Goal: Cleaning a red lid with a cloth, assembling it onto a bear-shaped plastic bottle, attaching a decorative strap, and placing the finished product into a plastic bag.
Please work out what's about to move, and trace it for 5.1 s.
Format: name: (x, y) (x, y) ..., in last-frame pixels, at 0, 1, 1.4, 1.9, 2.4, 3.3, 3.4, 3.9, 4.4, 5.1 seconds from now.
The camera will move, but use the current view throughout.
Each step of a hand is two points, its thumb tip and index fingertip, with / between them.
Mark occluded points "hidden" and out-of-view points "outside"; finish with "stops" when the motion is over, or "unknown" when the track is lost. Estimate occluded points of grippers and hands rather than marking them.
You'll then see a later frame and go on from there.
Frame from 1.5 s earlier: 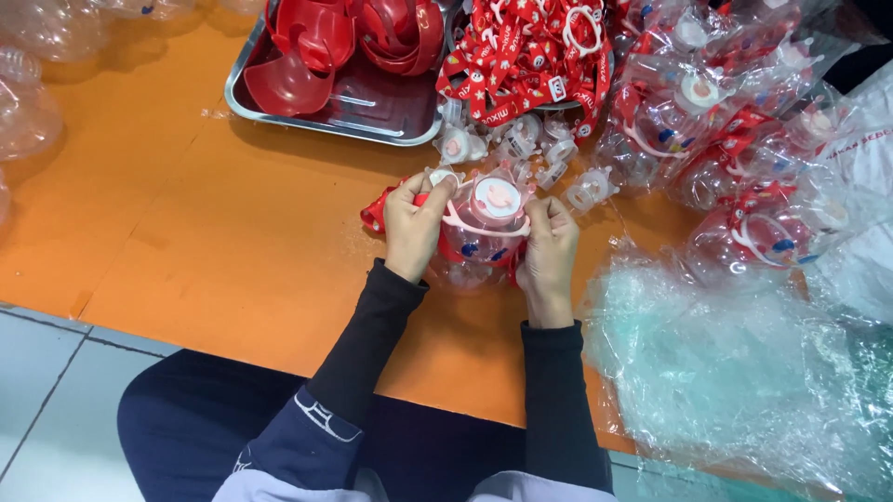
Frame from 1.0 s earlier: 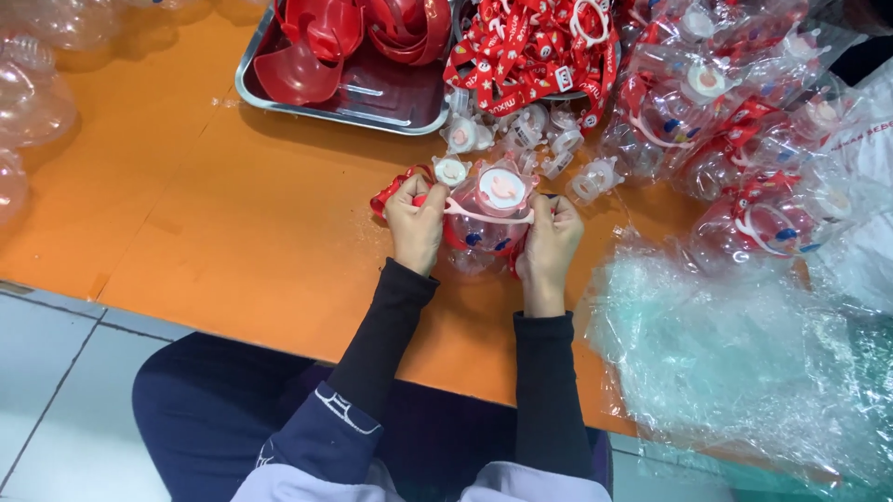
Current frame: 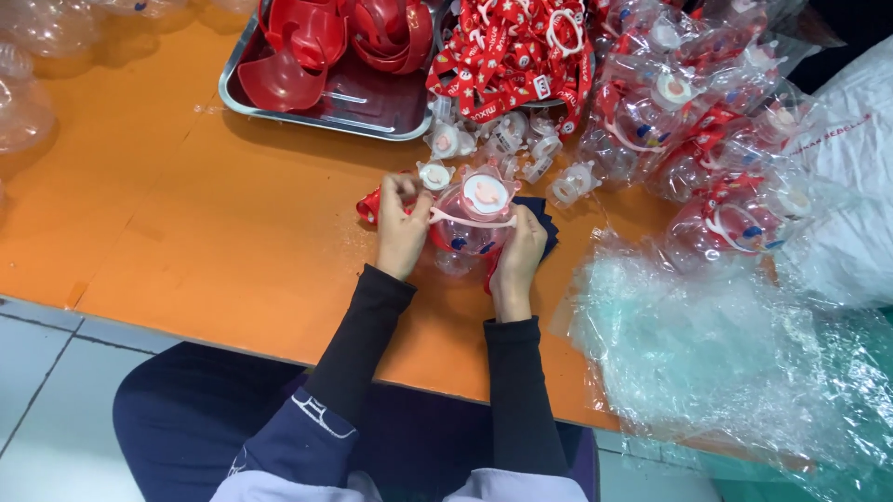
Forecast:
red patterned strap with pink ring: (458, 220) (455, 220) (455, 221) (454, 229) (449, 234) (452, 240) (450, 240) (450, 244) (448, 244) (440, 243)
left hand: (423, 193)/(408, 193) (484, 241)/(452, 174) (465, 232)/(458, 172) (473, 229)/(461, 172) (465, 236)/(456, 177) (468, 248)/(460, 173) (469, 248)/(459, 171) (465, 256)/(455, 175) (470, 246)/(460, 175) (471, 265)/(452, 181)
right hand: (508, 213)/(501, 225) (508, 229)/(504, 183) (483, 242)/(513, 193) (480, 241)/(509, 192) (492, 218)/(495, 182) (502, 235)/(510, 185) (482, 229)/(507, 186) (472, 255)/(511, 186) (471, 260)/(512, 191) (499, 248)/(513, 200)

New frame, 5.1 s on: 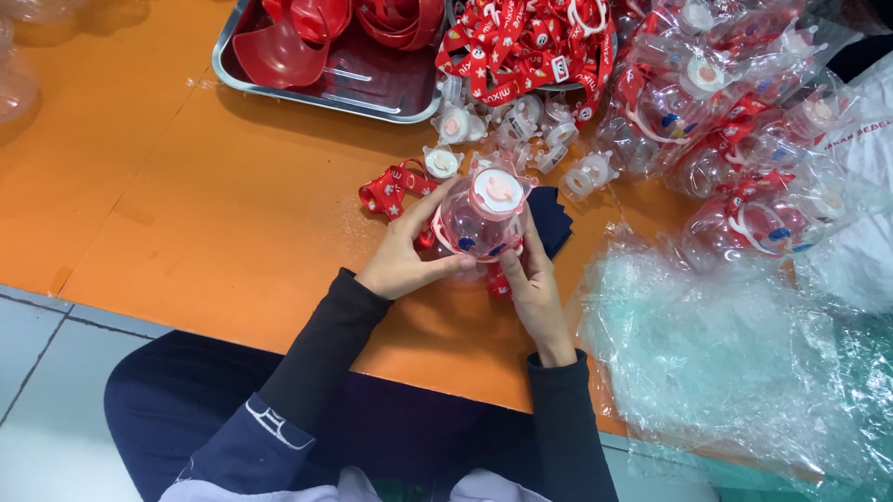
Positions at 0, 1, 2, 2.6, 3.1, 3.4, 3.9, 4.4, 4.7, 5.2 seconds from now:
red patterned strap with pink ring: (446, 241) (436, 234) (511, 249) (528, 261) (444, 229) (427, 213) (431, 220) (413, 215) (411, 218) (435, 234)
left hand: (478, 266)/(461, 175) (474, 258)/(452, 183) (504, 252)/(457, 162) (499, 265)/(463, 170) (442, 236)/(455, 167) (439, 206)/(438, 212) (436, 240)/(413, 254) (396, 197)/(382, 210) (394, 200)/(384, 212) (473, 285)/(475, 191)
right hand: (509, 248)/(525, 196) (506, 255)/(517, 217) (502, 252)/(511, 238) (571, 248)/(554, 283) (471, 271)/(567, 187) (450, 261)/(525, 187) (454, 259)/(527, 192) (461, 261)/(526, 194) (454, 265)/(516, 193) (455, 273)/(546, 178)

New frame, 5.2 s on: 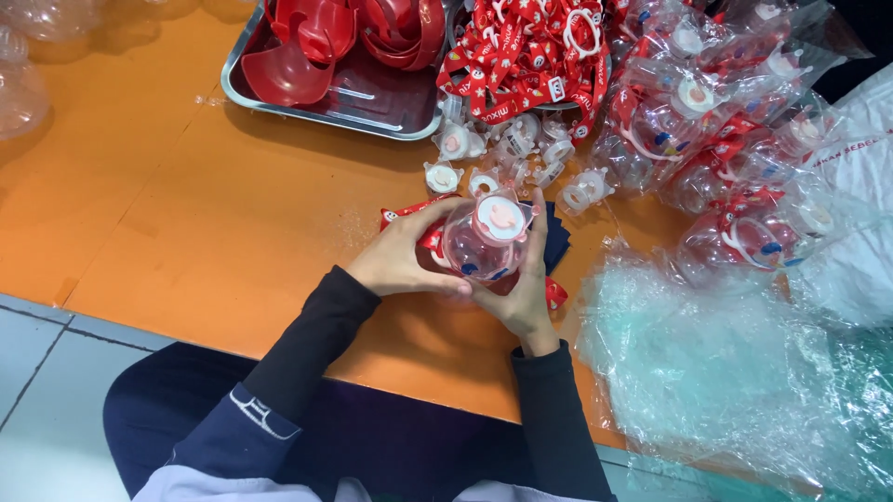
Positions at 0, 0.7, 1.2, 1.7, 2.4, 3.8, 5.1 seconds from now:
red patterned strap with pink ring: (434, 244) (429, 247) (487, 277) (494, 282) (434, 253) (519, 278) (430, 246)
left hand: (471, 294)/(473, 203) (467, 296)/(462, 207) (470, 293)/(467, 209) (473, 300)/(475, 213) (471, 301)/(459, 222) (470, 309)/(458, 212) (432, 251)/(442, 210)
right hand: (454, 281)/(543, 189) (480, 277)/(502, 210) (501, 282)/(507, 267) (517, 288)/(519, 283) (524, 263)/(501, 228) (586, 277)/(599, 257) (590, 275)/(588, 254)

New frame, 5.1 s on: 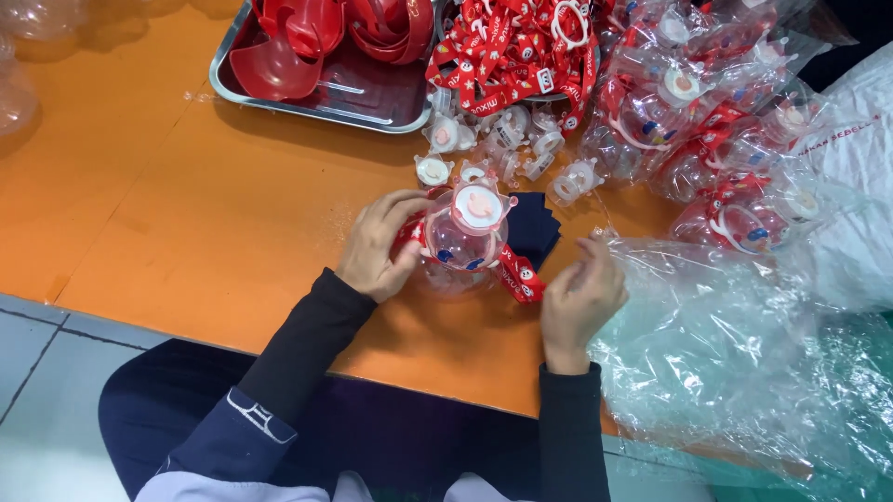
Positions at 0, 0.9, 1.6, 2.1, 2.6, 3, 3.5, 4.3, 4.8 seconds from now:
clear bear-shaped bottle: (462, 240) (462, 247) (462, 246) (467, 243) (469, 246) (478, 245) (409, 211) (340, 112) (344, 140)
red patterned strap with pink ring: (421, 240) (416, 236) (413, 232) (417, 235) (423, 247) (429, 245) (471, 240) (413, 194) (413, 203)
clear plastic bag: (705, 328) (692, 352) stops
left hand: (423, 244)/(433, 203) (424, 221)/(397, 246) (421, 210)/(399, 228) (456, 286)/(451, 197) (462, 285)/(459, 216) (463, 300)/(452, 211) (408, 256)/(386, 187) (347, 162)/(305, 95) (346, 192)/(306, 120)
right hand: (581, 266)/(579, 245) (506, 252)/(508, 277) (520, 261)/(527, 269) (465, 299)/(513, 209) (455, 283)/(485, 219) (459, 278)/(491, 227) (511, 279)/(527, 223) (499, 252)/(526, 212) (552, 251)/(578, 228)

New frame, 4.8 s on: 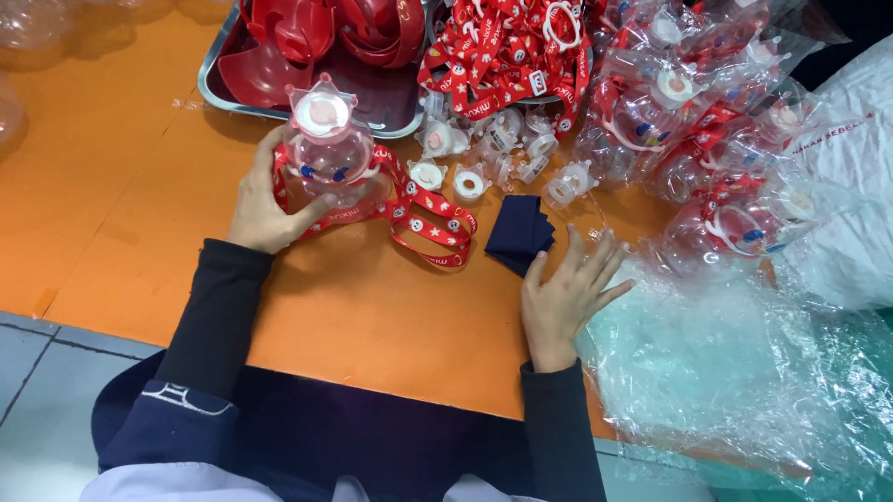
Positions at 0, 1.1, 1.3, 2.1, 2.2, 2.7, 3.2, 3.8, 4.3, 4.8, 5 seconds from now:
clear bear-shaped bottle: (328, 151) (258, 149) (258, 149) (207, 124) (210, 121) (352, 130) (344, 151) stops
red patterned strap with pink ring: (405, 209) (359, 197) (327, 184) (312, 167) (311, 166) (293, 146) (293, 155) (296, 168) stops
clear plastic bag: (691, 356) (687, 329) (639, 290) (567, 262) (567, 262) (565, 261) (557, 262) (509, 278) (489, 295) (489, 295) (497, 292)
left hand: (337, 199)/(295, 127) (388, 230)/(372, 230) (428, 284)/(421, 242) (285, 141)/(191, 90) (279, 133)/(182, 85) (367, 198)/(381, 194) (357, 217)/(368, 204) (400, 302)/(439, 266) (402, 325)/(399, 298) (397, 322)/(389, 295) (399, 319)/(392, 291)
right hand: (546, 254)/(571, 230) (652, 316)/(646, 305) (542, 301)/(538, 282) (484, 263)/(484, 253) (482, 264)/(481, 255) (482, 266)/(480, 256) (479, 268)/(478, 260) (421, 296)/(434, 275) (582, 297)/(602, 278) (597, 293)/(633, 270) (613, 289)/(659, 267)

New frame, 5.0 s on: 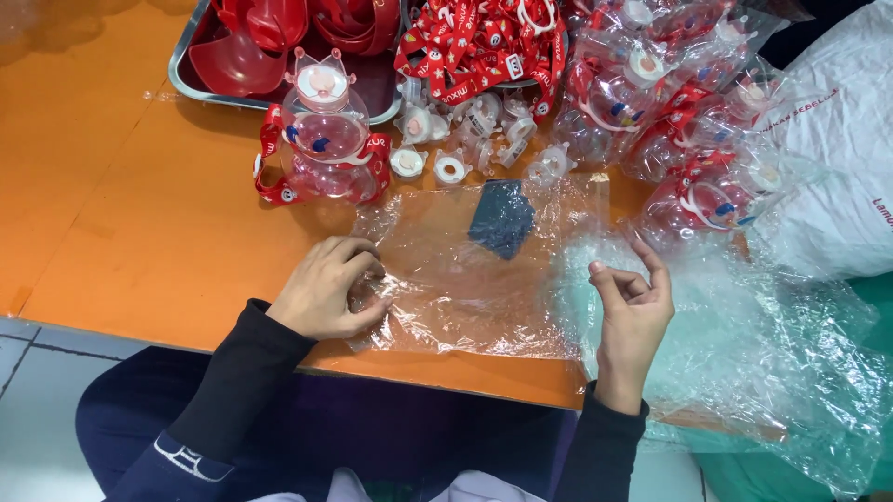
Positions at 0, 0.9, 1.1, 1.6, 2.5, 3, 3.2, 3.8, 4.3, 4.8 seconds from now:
clear plastic bag: (481, 271) (484, 269) (476, 271) (483, 246) (680, 289) (662, 313) (666, 313) (674, 314) (674, 314) (656, 314)
left hand: (386, 303)/(379, 276) (385, 293)/(375, 269) (384, 291)/(373, 275) (411, 273)/(399, 270) (554, 344)/(560, 302) (527, 308)/(526, 264) (542, 312)/(509, 286) (560, 288)/(539, 270) (563, 276)/(546, 269) (544, 261)/(535, 258)
right hand: (595, 264)/(638, 242) (597, 275)/(620, 248) (600, 273)/(615, 253) (465, 309)/(466, 263) (671, 328)/(654, 285) (542, 334)/(595, 268) (523, 328)/(549, 282) (586, 289)/(580, 279) (594, 295)/(590, 273) (589, 302)/(596, 267)

